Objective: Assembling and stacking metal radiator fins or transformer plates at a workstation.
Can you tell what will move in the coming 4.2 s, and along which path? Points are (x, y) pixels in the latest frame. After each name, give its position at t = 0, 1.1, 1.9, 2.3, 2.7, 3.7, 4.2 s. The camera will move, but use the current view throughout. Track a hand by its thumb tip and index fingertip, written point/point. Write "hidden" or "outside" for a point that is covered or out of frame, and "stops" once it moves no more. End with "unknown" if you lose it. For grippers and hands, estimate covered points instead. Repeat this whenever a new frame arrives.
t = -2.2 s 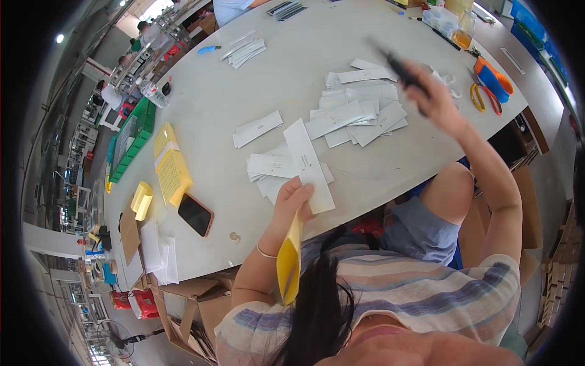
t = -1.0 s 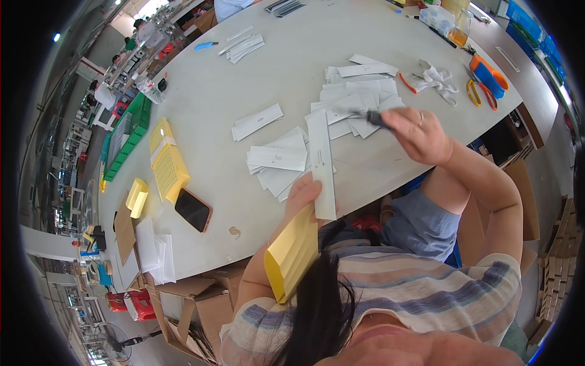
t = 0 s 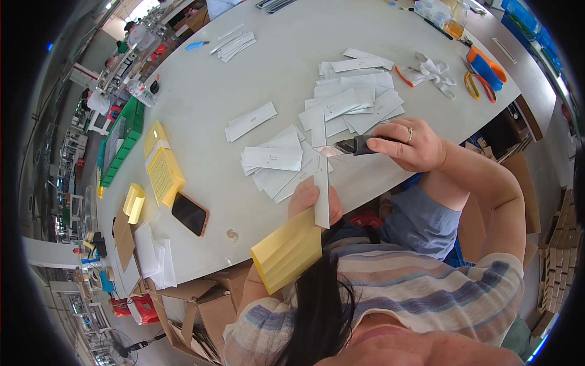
black utility knife: (358, 145) (370, 121) (374, 146) (366, 153) (365, 138) (373, 111) (371, 114)
yellow sticker sheet: (287, 251) (315, 247) (306, 249) (303, 251) (302, 251) (288, 252) (297, 257)
white rectangular plate: (320, 165) (315, 151) (317, 153) (324, 160) (325, 165) (318, 168) (327, 181)
left hand: (308, 181)/(323, 202) (319, 170)/(329, 165) (316, 166)/(325, 166) (317, 174)/(325, 178) (318, 180)/(330, 181) (308, 183)/(317, 202) (318, 196)/(326, 198)
right hand: (388, 149)/(366, 141) (376, 129)/(362, 118) (374, 154)/(363, 137) (377, 155)/(364, 141) (378, 139)/(368, 125) (376, 121)/(376, 111) (386, 124)/(379, 112)

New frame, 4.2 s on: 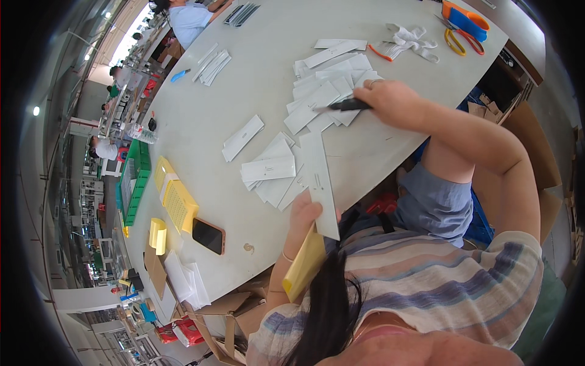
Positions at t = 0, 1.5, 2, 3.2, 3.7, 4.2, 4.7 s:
black utility knife: (350, 104) (405, 50) stops
yellow sticker sheet: (304, 263) (271, 236) (275, 201) (288, 185) (293, 188) (293, 193) (295, 184)
white rectangular plate: (319, 184) (268, 164) hidden hidden hidden hidden hidden
left hand: (312, 201)/(323, 200) (231, 188)/(241, 186) (233, 171)/(241, 170) (253, 173)/(269, 177) (263, 175)/(275, 181) (257, 175)/(273, 181) (254, 173)/(269, 181)
right hand: (370, 109)/(359, 98) (288, 170)/(276, 148) (256, 175)/(257, 171) (243, 131)/(249, 130) (258, 135)/(243, 126) (260, 168)/(262, 161) (243, 142)/(246, 140)

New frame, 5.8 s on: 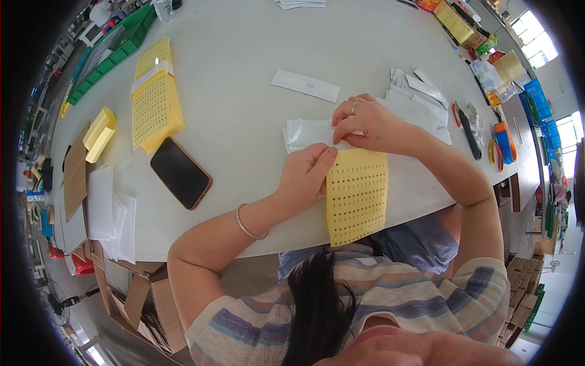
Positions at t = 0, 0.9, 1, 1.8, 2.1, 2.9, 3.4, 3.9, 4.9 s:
yellow sticker sheet: (356, 196) (358, 183) (361, 185) (364, 204) (363, 230) (351, 218) (329, 200) (191, 104) (227, 87)
white rectangular plate: (305, 85) (305, 85) (305, 85) (313, 98) (327, 141) hidden hidden hidden hidden
stack of white plates: (311, 134) (311, 134) (311, 134) (311, 134) (311, 134) (311, 134) (311, 134) (311, 134) (359, 148)
left hand: (333, 148)/(337, 165) (324, 141)/(330, 160) (328, 143)/(333, 163) (343, 172)/(338, 181) (353, 199)/(345, 201) (329, 184)/(328, 186) (300, 161)/(304, 166) (156, 139)/(168, 129) (305, 152)/(313, 97)
right hand: (347, 141)/(342, 140) (312, 81)/(316, 82) (307, 78)/(312, 81) (332, 110)/(328, 88) (344, 144)/(333, 123) (377, 164)/(373, 154) (382, 145)/(382, 140) (389, 129)/(389, 97) (392, 114)/(393, 105)

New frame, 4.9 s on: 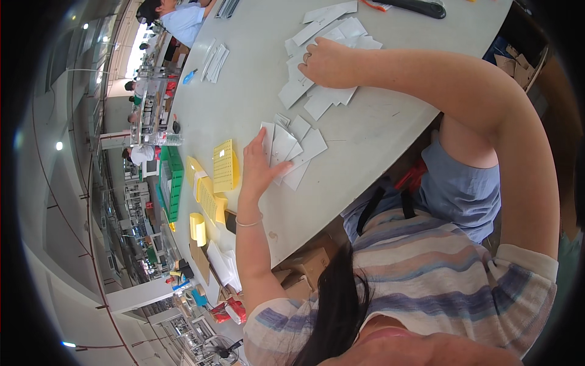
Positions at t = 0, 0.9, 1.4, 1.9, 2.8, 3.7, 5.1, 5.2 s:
stack of white plates: (289, 151) (263, 143) (266, 139) (247, 154) (288, 129) (296, 129) (307, 147) (307, 147)
left hand: (290, 166)/(263, 130) (251, 144)/(240, 120) (476, 99)/(476, 81) (254, 133)/(252, 117) (295, 129)/(266, 109) (298, 131)/(285, 106) (310, 165)/(302, 138) (310, 164)/(301, 137)
right hand: (324, 74)/(318, 68) (300, 80)/(295, 76) (300, 80)/(297, 76) (287, 92)/(286, 88) (331, 74)/(314, 58) (340, 49)/(317, 32) stops

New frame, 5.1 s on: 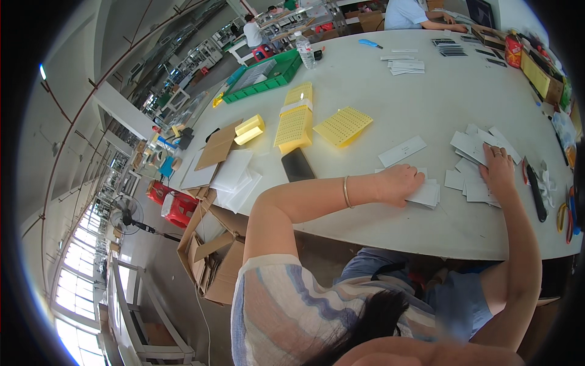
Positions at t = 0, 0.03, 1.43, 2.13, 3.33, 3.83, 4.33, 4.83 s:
stack of white plates: (413, 189) (413, 190) (424, 189) (420, 212) (412, 172) (403, 175) stops
white rectangular plate: (402, 151) (402, 151) (402, 151) (402, 151) (402, 151) (401, 147) (402, 140) (395, 128)
left hand: (400, 201)/(416, 181) (400, 200)/(416, 180) (399, 203)/(416, 175) (396, 224)/(417, 196) (400, 181)/(400, 156) (398, 154)/(391, 141) (397, 145)/(398, 135) (390, 124)/(392, 123)

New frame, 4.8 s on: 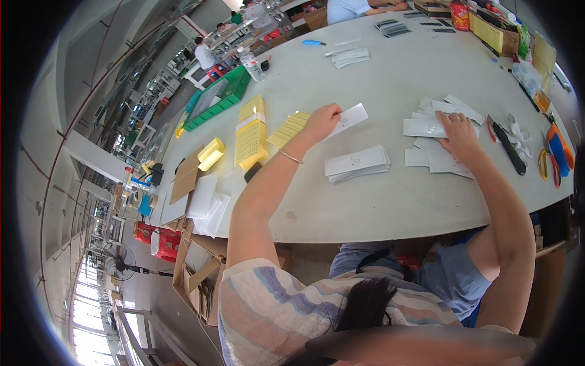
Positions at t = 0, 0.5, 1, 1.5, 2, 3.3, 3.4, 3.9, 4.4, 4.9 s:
stack of white plates: (357, 164) (357, 164) (357, 164) (354, 162) (359, 162) (360, 174) (359, 179) (356, 218) (349, 226) (359, 217)
white rectangular plate: (345, 121) (362, 156) hidden hidden hidden hidden hidden hidden hidden hidden
small bunch of white plates: (427, 128) (427, 130) (363, 152) (356, 156) hidden hidden hidden hidden hidden hidden
left hand: (339, 118)/(341, 117) (357, 155)/(357, 149) (352, 183)/(329, 138) (350, 182)/(348, 135) (357, 179)/(353, 142) (373, 206)/(366, 170) (374, 221)/(365, 177) (358, 247)/(362, 211) (351, 243)/(358, 218) (354, 237)/(363, 204)
right hand: (442, 140)/(439, 113) (443, 141)/(440, 117) (389, 157)/(378, 134) (370, 167)/(354, 143) (382, 173)/(364, 143) (366, 164)/(370, 165) (365, 171)/(369, 171) (357, 208)/(363, 209) (367, 215)/(365, 208) (385, 211)/(380, 209)

